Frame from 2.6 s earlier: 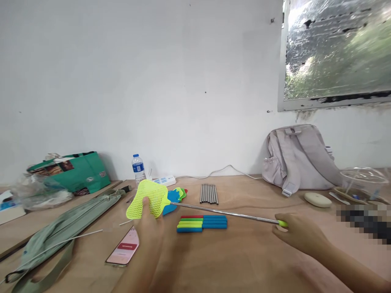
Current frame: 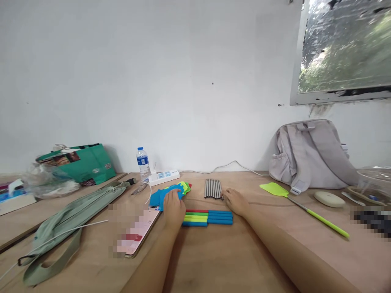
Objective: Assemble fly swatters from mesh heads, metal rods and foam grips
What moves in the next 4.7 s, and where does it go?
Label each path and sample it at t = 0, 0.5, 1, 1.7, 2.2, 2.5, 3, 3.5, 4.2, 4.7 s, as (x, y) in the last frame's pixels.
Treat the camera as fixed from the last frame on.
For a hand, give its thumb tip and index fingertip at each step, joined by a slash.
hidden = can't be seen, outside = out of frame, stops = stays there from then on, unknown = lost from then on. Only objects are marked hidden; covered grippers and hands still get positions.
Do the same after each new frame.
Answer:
blue mesh swatter head: (166, 195) (168, 196) (165, 195) (184, 206) (207, 218) (206, 218) (204, 218) (201, 221) (199, 221) (195, 223)
telescopic metal rod: (221, 189) (224, 192) (234, 192) (250, 199) (234, 213) (234, 215) (233, 218) (237, 225) (237, 231) (232, 230)
left hand: (178, 202)/(182, 193) (174, 207)/(177, 193) (174, 202)/(178, 187) (191, 198)/(186, 186) (210, 217)/(208, 208) (210, 218)/(208, 210) (210, 222)/(209, 211) (215, 229)/(213, 217) (217, 232)/(213, 223) (233, 233)/(236, 219)
right hand: (226, 198)/(221, 197) (226, 201)/(226, 199) (242, 196)/(239, 196) (262, 207)/(258, 208) (249, 218)/(244, 215) (249, 220)/(244, 217) (248, 222)/(244, 221) (247, 228)/(248, 230) (243, 230)/(252, 244) (240, 230)/(237, 236)

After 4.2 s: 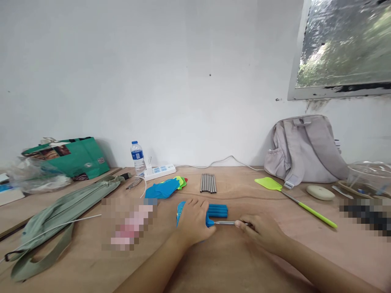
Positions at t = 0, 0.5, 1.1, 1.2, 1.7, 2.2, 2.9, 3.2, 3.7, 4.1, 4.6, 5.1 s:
blue mesh swatter head: (192, 214) (184, 215) (158, 201) (159, 201) (158, 198) (162, 197) (165, 199) (172, 200) (180, 205) (180, 206) (183, 206) (182, 201)
telescopic metal rod: (231, 223) (226, 222) (201, 194) (201, 194) (200, 197) (203, 198) (216, 201) (218, 204) (220, 213) (219, 215) (219, 215) (221, 207)
blue foam grip: (217, 216) (217, 216) (217, 216) (217, 216) (215, 216) (223, 217) (248, 208) (249, 208) (244, 218) (242, 222) (239, 220) (246, 211)
left hand: (212, 225)/(208, 215) (227, 225)/(231, 211) (202, 198)/(206, 192) (202, 198)/(205, 193) (201, 200)/(204, 196) (203, 201)/(205, 195) (202, 203)/(212, 197) (206, 205)/(214, 200) (220, 216)/(225, 211) (221, 220)/(226, 216) (221, 218)/(224, 215) (210, 206)/(212, 203)
right hand: (237, 222)/(246, 235) (234, 222)/(231, 228) (233, 219)/(226, 213) (231, 225)/(222, 216) (232, 227)/(223, 224) (233, 218)/(229, 217) (242, 208)/(236, 205) (242, 210)/(238, 205) (237, 221)/(228, 216) (234, 224)/(224, 218) (232, 221)/(224, 215) (239, 213)/(234, 210)

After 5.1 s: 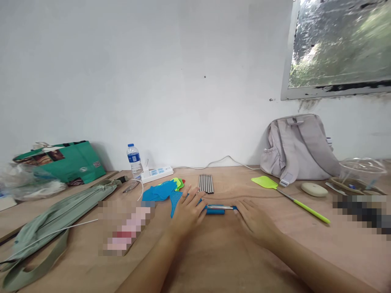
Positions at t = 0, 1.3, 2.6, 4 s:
blue mesh swatter head: (179, 203) (173, 196) (161, 204) (150, 203)
telescopic metal rod: (218, 208) (219, 199) (217, 203) (235, 196)
blue foam grip: (243, 211) (255, 203) (252, 205) (299, 194)
left hand: (207, 207)/(209, 204) (196, 200)/(200, 197) (205, 205)/(201, 205) (189, 201)/(185, 205)
right hand: (236, 213)/(231, 210) (246, 201)/(244, 200) (242, 208)/(242, 207) (282, 191)/(287, 192)

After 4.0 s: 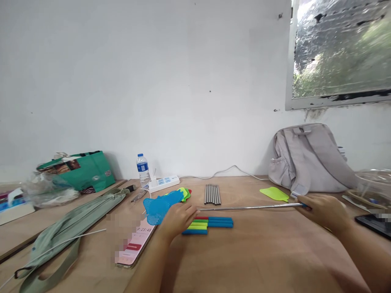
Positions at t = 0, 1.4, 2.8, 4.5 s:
blue mesh swatter head: (159, 212) (106, 205) (152, 177) (146, 205)
telescopic metal rod: (244, 208) (212, 204) (246, 191) (237, 203)
blue foam grip: (313, 208) (297, 206) (350, 205) (329, 208)
left hand: (197, 212)/(193, 216) (182, 202)/(179, 208) (156, 192)/(140, 191) (148, 200)/(144, 199)
right hand: (294, 204)/(300, 205) (281, 204)/(289, 207) (330, 196)/(339, 206) (307, 206)/(318, 213)

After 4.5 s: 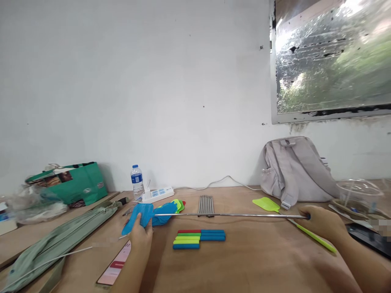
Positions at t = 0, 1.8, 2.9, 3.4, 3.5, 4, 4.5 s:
blue mesh swatter head: (138, 218) (156, 220) (177, 218) (176, 218) (176, 219) (175, 208) (184, 221)
telescopic metal rod: (229, 215) (233, 217) (228, 221) (228, 224) (228, 226) (223, 216) (234, 219)
blue foam grip: (315, 218) (302, 219) (267, 227) (271, 231) (272, 233) (263, 225) (275, 217)
left hand: (141, 213)/(136, 212) (158, 217)/(145, 220) unknown
right hand: (296, 217)/(307, 224) (286, 219)/(292, 225) (253, 229)/(256, 225) (252, 232)/(257, 229) (252, 233)/(257, 231) (256, 228)/(252, 224) (261, 220)/(265, 221)

